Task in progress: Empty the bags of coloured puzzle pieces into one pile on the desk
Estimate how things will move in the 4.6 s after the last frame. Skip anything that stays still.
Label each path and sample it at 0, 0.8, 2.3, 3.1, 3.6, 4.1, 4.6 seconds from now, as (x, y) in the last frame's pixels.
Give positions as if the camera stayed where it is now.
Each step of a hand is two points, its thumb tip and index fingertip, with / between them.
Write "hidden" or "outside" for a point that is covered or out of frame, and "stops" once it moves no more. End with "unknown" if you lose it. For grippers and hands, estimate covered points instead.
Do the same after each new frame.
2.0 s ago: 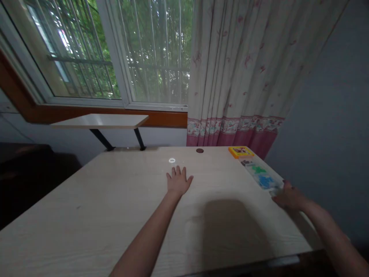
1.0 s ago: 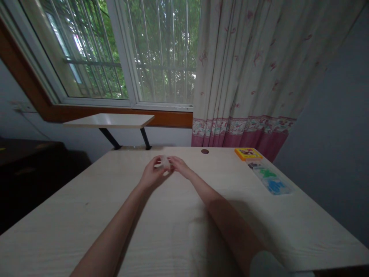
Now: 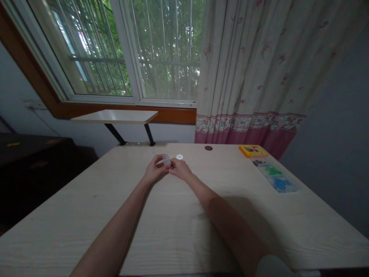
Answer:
small clear plastic box for yellow pieces: (167, 161) (167, 161) (171, 157) (161, 161) (162, 157) (163, 158) (152, 160)
left hand: (170, 167)/(166, 158) (168, 164)/(165, 155) (171, 161)/(167, 153) (154, 160)/(155, 153) (155, 158)/(156, 153) (168, 161)/(162, 157) (150, 158)/(147, 158)
right hand: (169, 170)/(168, 165) (172, 166)/(172, 163) (173, 162)/(174, 156) (173, 168)/(168, 161) (173, 165)/(171, 157) (171, 164)/(168, 157) (175, 161)/(171, 159)

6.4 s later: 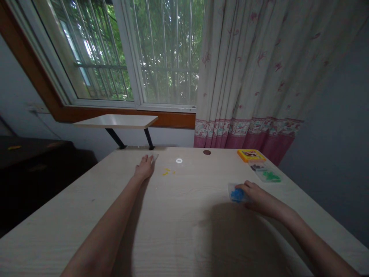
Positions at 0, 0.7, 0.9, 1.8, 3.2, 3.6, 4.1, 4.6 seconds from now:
clear plastic box for blue pieces: (237, 193) (219, 184) (194, 170) (171, 167) (170, 168) (170, 168) (170, 169) (170, 164)
left hand: (152, 164)/(152, 156) (153, 164)/(155, 155) (164, 171)/(169, 160) (169, 175)/(172, 160) (168, 175)/(169, 161) (167, 175)/(169, 161) (168, 175)/(168, 158) (163, 171)/(166, 160)
right hand: (247, 204)/(236, 189) (228, 195)/(215, 175) (199, 181)/(192, 160) (174, 176)/(174, 157) (173, 176)/(171, 165) (173, 175)/(169, 167) (176, 175)/(172, 165) (179, 172)/(176, 162)

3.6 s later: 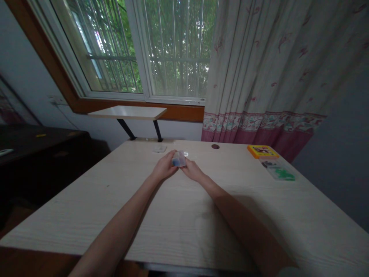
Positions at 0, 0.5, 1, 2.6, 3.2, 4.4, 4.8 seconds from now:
clear plastic box for blue pieces: (179, 159) (179, 160) (179, 155) (152, 159) (157, 154) stops
clear plastic box for green pieces: (281, 174) (281, 174) (281, 174) (281, 174) hidden (183, 155) (174, 159)
left hand: (176, 166)/(178, 153) (176, 166)/(176, 150) (171, 162)/(175, 152) (151, 159)/(146, 153) (156, 157)/(154, 152) (167, 168)/(168, 168) (178, 168)/(178, 151)
right hand: (182, 167)/(178, 159) (184, 167)/(180, 157) (187, 164)/(185, 154) (245, 167)/(240, 162) unknown

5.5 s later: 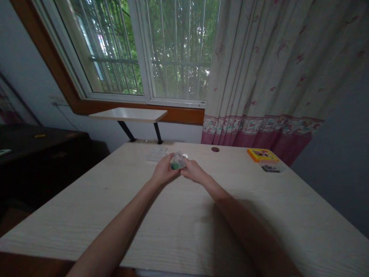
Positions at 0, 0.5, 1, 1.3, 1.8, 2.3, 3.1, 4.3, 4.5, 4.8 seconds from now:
clear plastic box for green pieces: (178, 162) (179, 163) (179, 161) (178, 157) (180, 163) (178, 161) hidden (149, 164) stops
clear plastic box for brown pieces: (270, 167) (270, 167) (270, 167) (270, 167) (270, 167) (270, 167) hidden (229, 178) (227, 180) (204, 165)
left hand: (179, 169)/(177, 156) (180, 170)/(178, 157) (175, 169)/(176, 155) (171, 163)/(172, 157) (179, 171)/(180, 164) (177, 164)/(173, 154) unknown
right hand: (181, 171)/(177, 157) (183, 172)/(180, 158) (189, 168)/(186, 159) (189, 167)/(187, 157) (180, 170)/(183, 159) (180, 172)/(182, 160) unknown

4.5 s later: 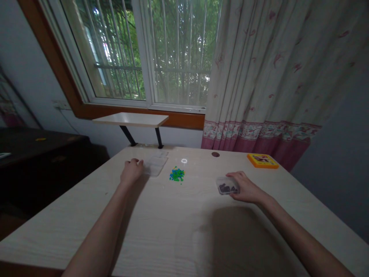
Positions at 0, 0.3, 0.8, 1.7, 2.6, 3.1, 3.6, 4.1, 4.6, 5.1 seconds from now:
clear plastic box for brown pieces: (228, 186) (204, 171) (181, 169) (179, 166) (179, 167) (180, 167) (182, 165) (184, 166) (184, 170) (180, 164)
left hand: (144, 161)/(140, 162) (167, 168)/(169, 162) (181, 177)/(180, 159) (180, 173)/(177, 162) (181, 176)/(180, 164) (181, 177)/(180, 162) (175, 174)/(176, 159) (179, 175)/(180, 166) (184, 178)/(182, 176) (175, 168)/(173, 160)
right hand: (232, 193)/(226, 176) (205, 182)/(203, 162) (182, 178)/(182, 159) (182, 177)/(179, 162) (182, 177)/(178, 165) (184, 177)/(181, 163) (192, 174)/(187, 164) (185, 176)/(187, 167) (185, 177)/(187, 169) (185, 175)/(188, 165)

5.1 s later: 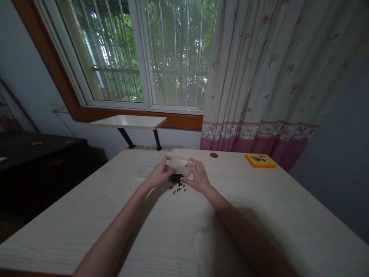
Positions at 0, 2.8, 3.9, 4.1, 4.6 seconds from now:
clear plastic box for brown pieces: (178, 166) (140, 182) stops
yellow box with picture lid: (261, 161) (199, 163) (178, 168) (179, 168) (184, 165)
left hand: (174, 169)/(172, 161) (156, 169)/(152, 162) (172, 178)/(179, 167) (171, 174)/(176, 170) (168, 169)/(173, 164)
right hand: (184, 177)/(187, 166) (198, 177)/(197, 150) (185, 186)/(187, 155) (188, 185)/(188, 155) (199, 181)/(194, 158)

